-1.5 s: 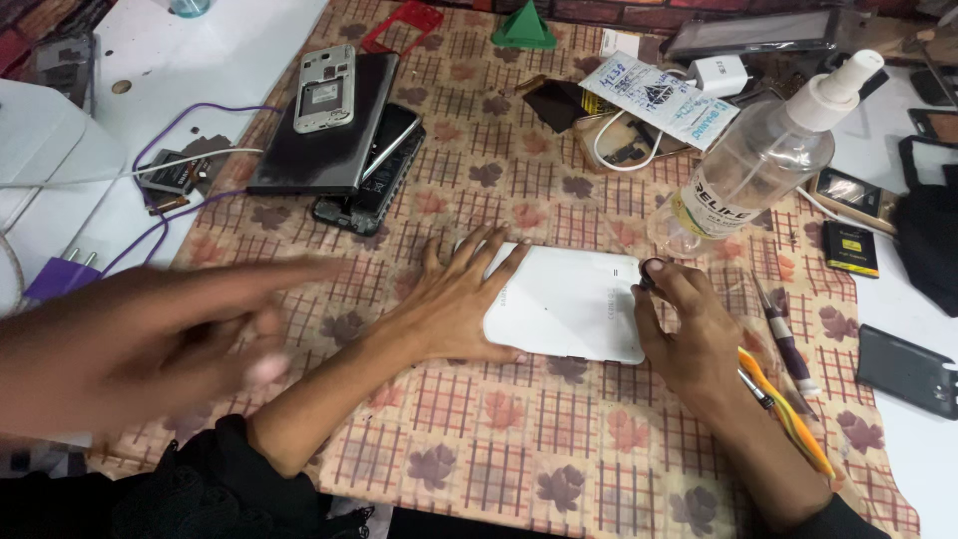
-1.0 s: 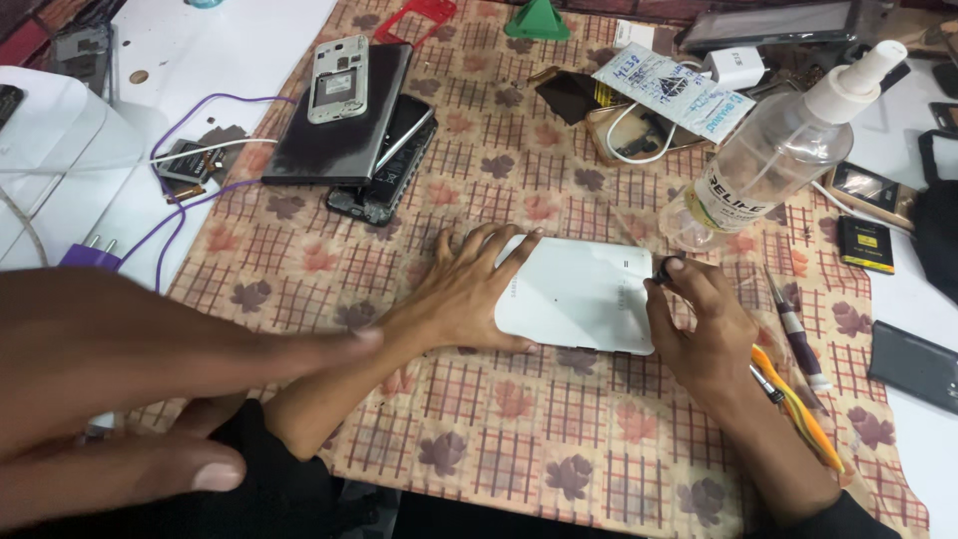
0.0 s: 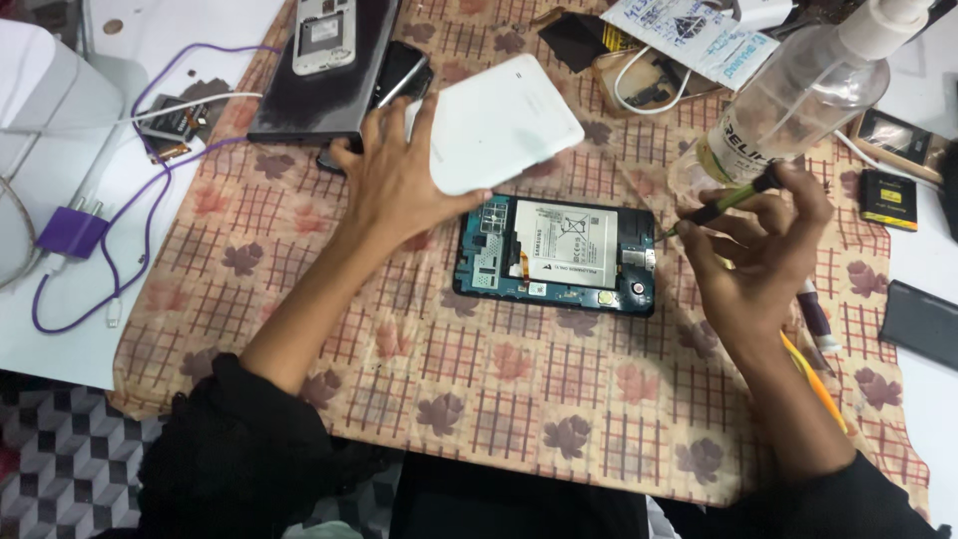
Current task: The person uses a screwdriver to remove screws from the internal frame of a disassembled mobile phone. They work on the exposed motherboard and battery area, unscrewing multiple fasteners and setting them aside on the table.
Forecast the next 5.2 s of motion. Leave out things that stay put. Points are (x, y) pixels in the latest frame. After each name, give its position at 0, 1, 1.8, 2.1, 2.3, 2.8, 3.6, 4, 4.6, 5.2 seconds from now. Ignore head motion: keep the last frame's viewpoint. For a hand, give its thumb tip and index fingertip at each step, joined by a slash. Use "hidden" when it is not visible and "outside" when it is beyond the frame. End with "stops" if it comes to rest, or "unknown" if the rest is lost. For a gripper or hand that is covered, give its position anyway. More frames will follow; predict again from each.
white tablet back cover: (491, 126) (499, 72) stops
black and green screwdriver: (729, 199) (727, 216) (718, 222) (714, 222) (708, 209) (715, 211) (698, 216) (719, 216) (710, 213) (704, 217)
left hand: (485, 209)/(430, 97) (538, 196)/(540, 155) (531, 190)/(536, 170) (532, 188)/(535, 169) (531, 191)/(535, 166) (535, 194)/(537, 167) (535, 201)/(532, 174) stops
right hand: (687, 227)/(777, 177) (694, 249)/(776, 199) (688, 252)/(763, 208) (684, 243)/(758, 194) (697, 225)/(754, 178) (700, 237)/(769, 194) (686, 240)/(744, 198) (707, 229)/(769, 197) (693, 218)/(743, 167) (682, 245)/(739, 189)

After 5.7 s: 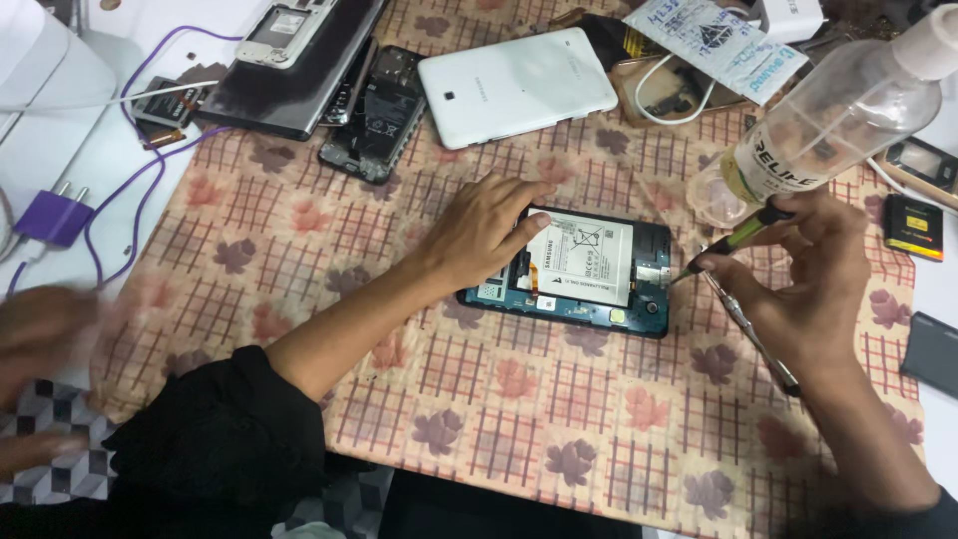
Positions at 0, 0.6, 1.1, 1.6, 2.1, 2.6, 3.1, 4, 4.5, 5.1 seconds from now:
left hand: (548, 221)/(545, 187) (548, 218)/(543, 187) (546, 218)/(545, 186) (558, 258)/(554, 205) (570, 320)/(594, 273) stops
right hand: (706, 261)/(785, 203) (751, 257)/(798, 211) (730, 248)/(798, 204) (746, 260)/(802, 205) (713, 251)/(779, 206) (740, 243)/(801, 201) (714, 254)/(774, 205) (723, 244)/(795, 203) (716, 255)/(783, 195) (726, 253)/(802, 206)

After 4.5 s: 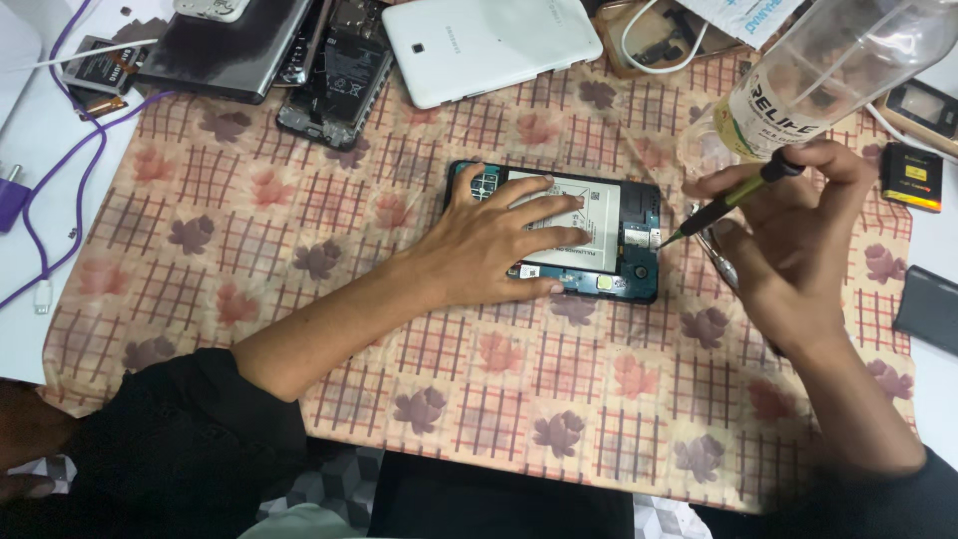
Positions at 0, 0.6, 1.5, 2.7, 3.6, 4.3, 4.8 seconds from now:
black and green screwdriver: (732, 198) (745, 198) (728, 210) (728, 216) (677, 255) (578, 186) (479, 125)
left hand: (553, 294)/(580, 244) (557, 290)/(579, 245) (557, 287)/(579, 247) (558, 287)/(580, 248) (436, 210)/(437, 215) (402, 216)/(392, 213) (417, 170)/(421, 166)
right hand: (709, 225)/(784, 157) (719, 222)/(804, 170) (705, 228)/(782, 173) (703, 235)/(774, 188) (651, 267)/(743, 232) (555, 200)/(632, 132) (471, 158)/(498, 88)

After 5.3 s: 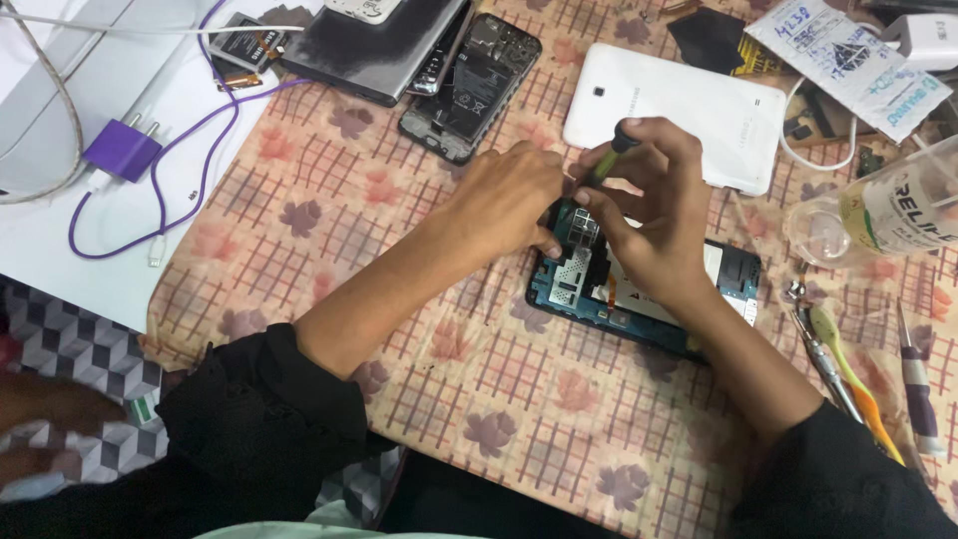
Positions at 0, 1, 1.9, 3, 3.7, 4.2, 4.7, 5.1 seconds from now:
black and green screwdriver: (602, 168) (611, 163) (577, 163) (582, 165) (584, 148) (579, 153) (593, 149) (591, 161)
left hand: (549, 256)/(539, 194) (547, 257)/(552, 199) (551, 257)/(538, 202) (545, 255)/(555, 191) stops
right hand: (581, 192)/(628, 122) (593, 174)/(648, 112) (586, 175)/(593, 114) (558, 179)/(598, 115) (565, 177)/(606, 94) (561, 192)/(603, 116) (573, 177)/(616, 94) (588, 176)/(617, 109)

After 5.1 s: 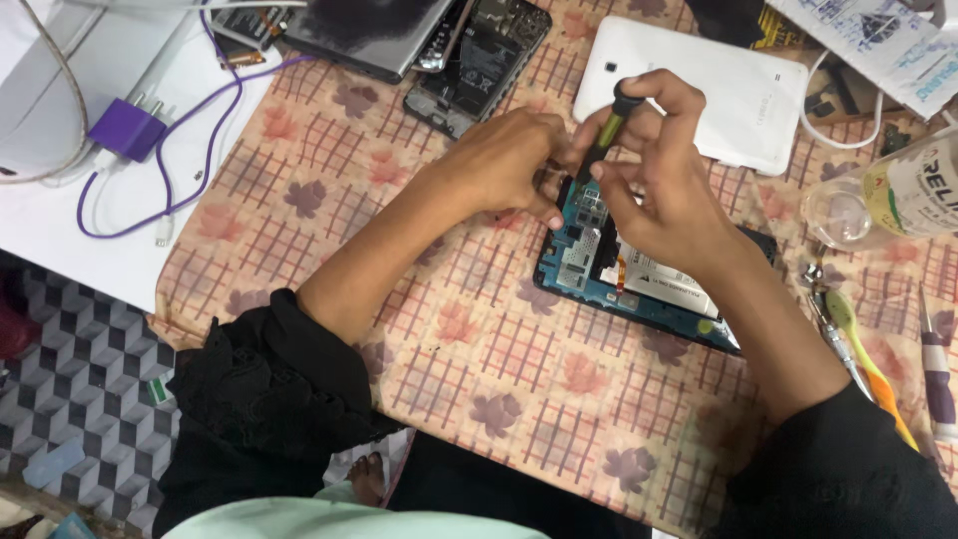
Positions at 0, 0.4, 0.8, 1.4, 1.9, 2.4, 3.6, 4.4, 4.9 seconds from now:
black and green screwdriver: (603, 138) (604, 125) (608, 123) (602, 135) (600, 133) (609, 145) (566, 92) (539, 147) (574, 150)
purple and white screwdriver: (937, 382) (937, 382) (937, 382) (937, 382) (937, 382) (937, 382) (925, 381) (659, 155) (585, 151)
left hand: (551, 233)/(568, 173) (554, 231)/(571, 173) (553, 231)/(574, 173) (559, 224)/(569, 175) (579, 208)/(585, 167) (579, 206)/(580, 175) (541, 144)/(532, 126) (512, 144)/(536, 126) (559, 188)/(576, 178)
right hand: (600, 155)/(632, 82) (591, 154)/(635, 71) (603, 145)/(639, 64) (582, 138)/(630, 69) (603, 152)/(639, 85) (604, 162)/(629, 98) (821, 318)/(836, 281) (677, 125)/(720, 97) (603, 153)/(634, 136)

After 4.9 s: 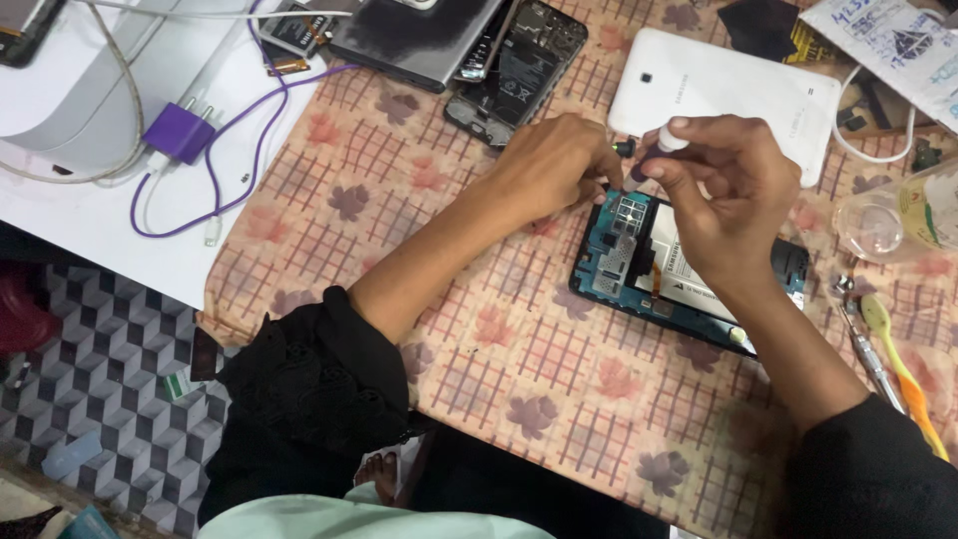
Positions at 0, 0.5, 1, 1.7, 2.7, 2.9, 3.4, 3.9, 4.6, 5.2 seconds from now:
purple and white screwdriver: (653, 156) (654, 154) (661, 153) (677, 150) (683, 139) (668, 137) (652, 158) outside outside outside
left hand: (599, 192)/(616, 181) (603, 198)/(617, 181) (601, 196)/(619, 180) (590, 195)/(603, 180) (595, 205)/(598, 189) (586, 206)/(586, 190) (600, 213)/(581, 199) (605, 210)/(619, 196) (607, 193)/(618, 196) (600, 186)/(612, 189)
right hand: (654, 158)/(685, 141) (649, 158)/(682, 141) (653, 155)/(680, 139) (641, 183)/(684, 112) (628, 177)/(682, 104) (642, 166)/(669, 93) (603, 173)/(640, 120) (937, 319)/(957, 263) (935, 345)/outside (882, 367)/(920, 366)

